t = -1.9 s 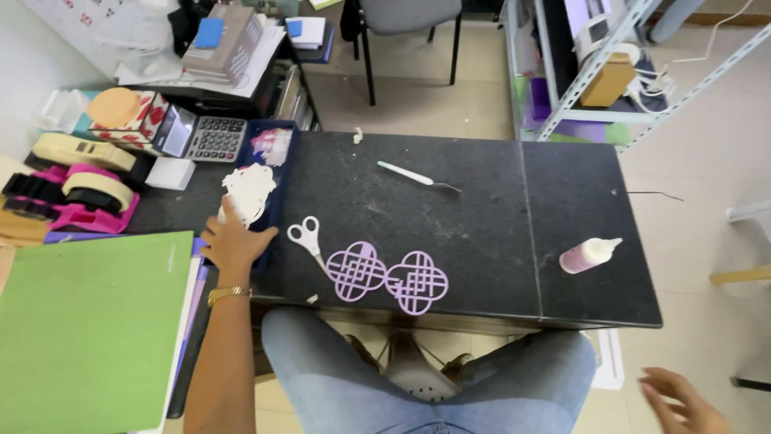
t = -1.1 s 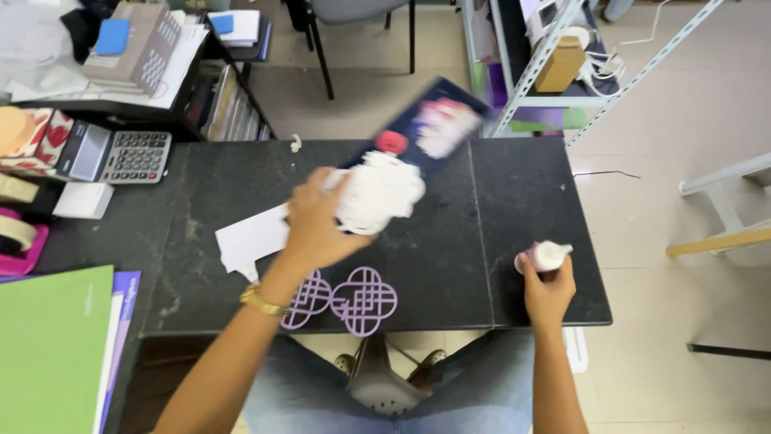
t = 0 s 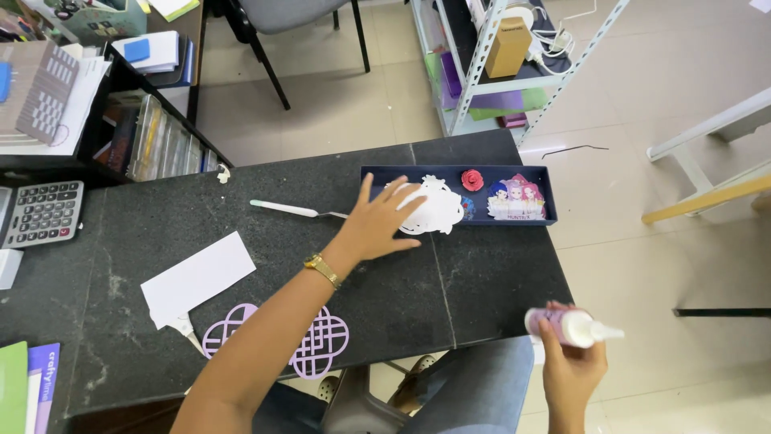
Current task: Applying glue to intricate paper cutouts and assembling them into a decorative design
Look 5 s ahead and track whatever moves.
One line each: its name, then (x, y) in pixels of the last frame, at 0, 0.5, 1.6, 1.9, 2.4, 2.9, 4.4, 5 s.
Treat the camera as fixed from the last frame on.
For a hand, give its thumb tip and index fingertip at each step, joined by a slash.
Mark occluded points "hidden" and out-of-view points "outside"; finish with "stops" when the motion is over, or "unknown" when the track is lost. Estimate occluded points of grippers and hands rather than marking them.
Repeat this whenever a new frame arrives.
glue bottle with pink label: (566, 327) (533, 276) stops
stack of white paper cutouts: (430, 206) (416, 208) (403, 222) stops
white paper backing cutout: hidden (418, 219) (415, 340) (395, 327) stops
left hand: (419, 242)/(424, 196) (445, 244)/(450, 220) (400, 366)/(398, 370) (360, 387)/(357, 373) (304, 388)/(300, 384) (289, 397)/(299, 393) (304, 392)/(306, 390) (297, 389)/(292, 386)
right hand: (543, 318)/(564, 307) (506, 268)/(540, 258) (533, 323)/(574, 311) (400, 376)/(403, 350) (375, 386)/(376, 364) (303, 361)/(299, 343) (302, 359)/(300, 356) (461, 305)/(465, 303)

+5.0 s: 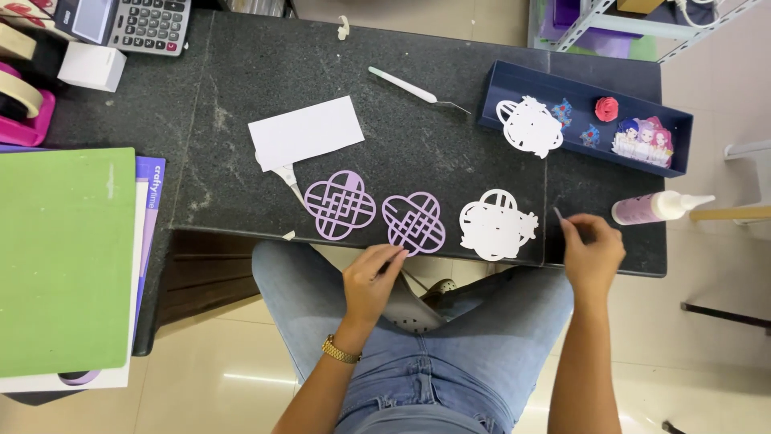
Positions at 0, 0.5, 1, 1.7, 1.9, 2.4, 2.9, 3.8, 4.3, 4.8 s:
purple knot paper cutout: (413, 223) (419, 226) (452, 230) (499, 257) (510, 220) (501, 224) stops
small purple paper fragment: (558, 213) (567, 227) stops
left hand: (406, 250)/(405, 246) (389, 243)/(380, 241) (416, 245)/(411, 240) (471, 233)/(472, 210) (470, 216)/(476, 193) (484, 250)/(482, 209) (481, 249)/(479, 208) (478, 230)/(478, 200) (478, 229)/(476, 210) (479, 229)/(474, 211)
right hand: (561, 223)/(568, 222) (578, 234)/(585, 229) (585, 239)/(590, 229) (524, 257)/(528, 252) (530, 239)/(538, 235) (521, 242)/(533, 229) (520, 239)/(531, 225) stops

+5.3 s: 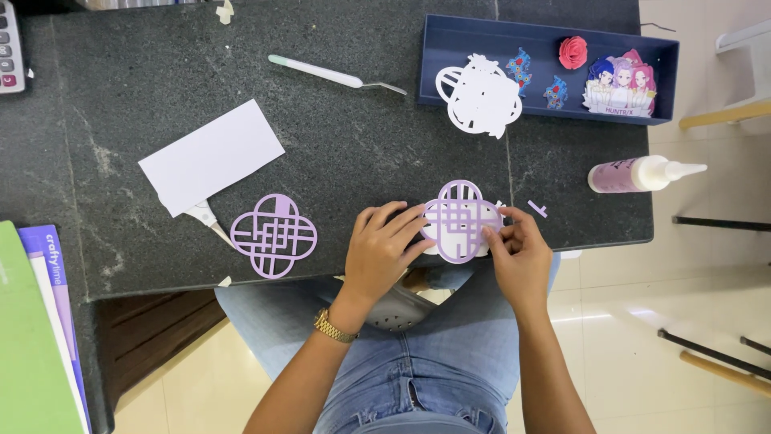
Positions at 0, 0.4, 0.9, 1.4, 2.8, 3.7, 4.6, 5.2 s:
white paper backing cutout: (461, 225) (461, 225) (463, 222) (421, 289) (422, 363) (415, 375) (429, 297) (380, 239)
purple knot paper cutout: (460, 222) (459, 222) (532, 208) (490, 202) stops
left hand: (434, 238)/(426, 219) (434, 238)/(426, 219) (447, 272)/(449, 239) (399, 309)/(399, 301) (421, 371)/(416, 370) (412, 382)/(409, 376) (387, 307)/(372, 264) (356, 266)/(334, 238)
right hand: (487, 229)/(500, 212) (487, 230)/(501, 211) (549, 230)/(558, 212) (503, 246)/(517, 229) (426, 381)/(430, 385) (415, 396)/(424, 399) (415, 365)/(424, 357) (447, 269)/(468, 239)

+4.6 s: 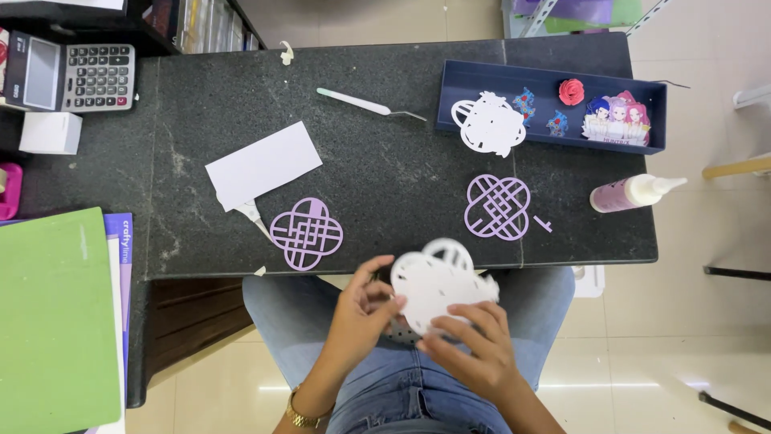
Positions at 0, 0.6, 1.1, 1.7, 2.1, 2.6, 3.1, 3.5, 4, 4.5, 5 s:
white paper backing cutout: (440, 288) (400, 241) (409, 237) (427, 239) (425, 241) (447, 225) stops
purple knot paper cutout: (498, 207) (498, 214) (495, 246) (433, 243) (473, 244) (427, 237) (429, 243) (447, 225) stops
left hand: (402, 297)/(391, 260) (377, 262)/(359, 238) (408, 271)/(394, 244) (418, 275)/(397, 249) (423, 275)/(398, 237) (404, 267)/(404, 239) (399, 247)/(398, 236) (419, 243)/(419, 228) (420, 241)/(413, 224) (430, 245)/(414, 222) (433, 251)/(413, 218)
right hand: (424, 344)/(432, 335) (460, 274)/(478, 244) (502, 277)/(502, 277) (461, 254)/(468, 239) (479, 261)/(482, 253) (404, 264)/(408, 257) (481, 241)/(471, 239) (478, 223)/(485, 230) (475, 222)/(483, 225) stops

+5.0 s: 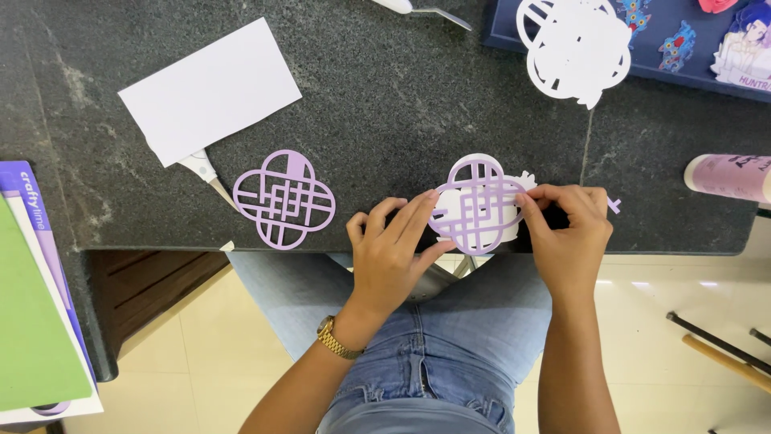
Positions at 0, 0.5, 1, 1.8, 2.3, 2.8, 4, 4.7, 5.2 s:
small purple paper fragment: (613, 205) (613, 205) (613, 205) (613, 205) (613, 205) (613, 205) (613, 205) (571, 248) (525, 239)
left hand: (457, 240)/(435, 195) (457, 239)/(436, 203) (458, 238)/(432, 210) (457, 237)/(435, 204) (457, 232)/(434, 202) (453, 230)/(460, 186) (456, 235)/(475, 177) (453, 239)/(462, 179) (450, 237)/(455, 187)
right hand: (518, 192)/(530, 194) (521, 193)/(530, 194) (521, 192)/(531, 193) (525, 190)/(532, 191) (513, 219)/(524, 185) (509, 223)/(512, 200) (528, 228)/(531, 207) (579, 248)/(581, 254) (535, 244)/(535, 248)

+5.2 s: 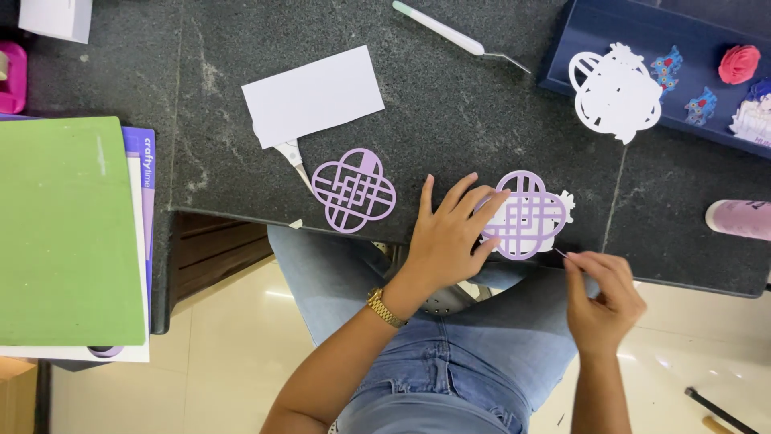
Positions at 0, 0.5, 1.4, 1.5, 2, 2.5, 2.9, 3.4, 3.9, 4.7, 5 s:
small purple paper fragment: (560, 252) (530, 239) (513, 207) (508, 205) (506, 204) (494, 213) (503, 208) (500, 207) stops
right hand: (570, 256)/(571, 259) (538, 247)/(537, 242) (522, 222)/(521, 215) (518, 219)/(516, 211) (511, 216)/(511, 212) (500, 217)/(501, 215) (514, 223)/(519, 212) (508, 222)/(501, 214) (514, 218)/(512, 216) (502, 213)/(501, 207) (500, 214)/(504, 212)

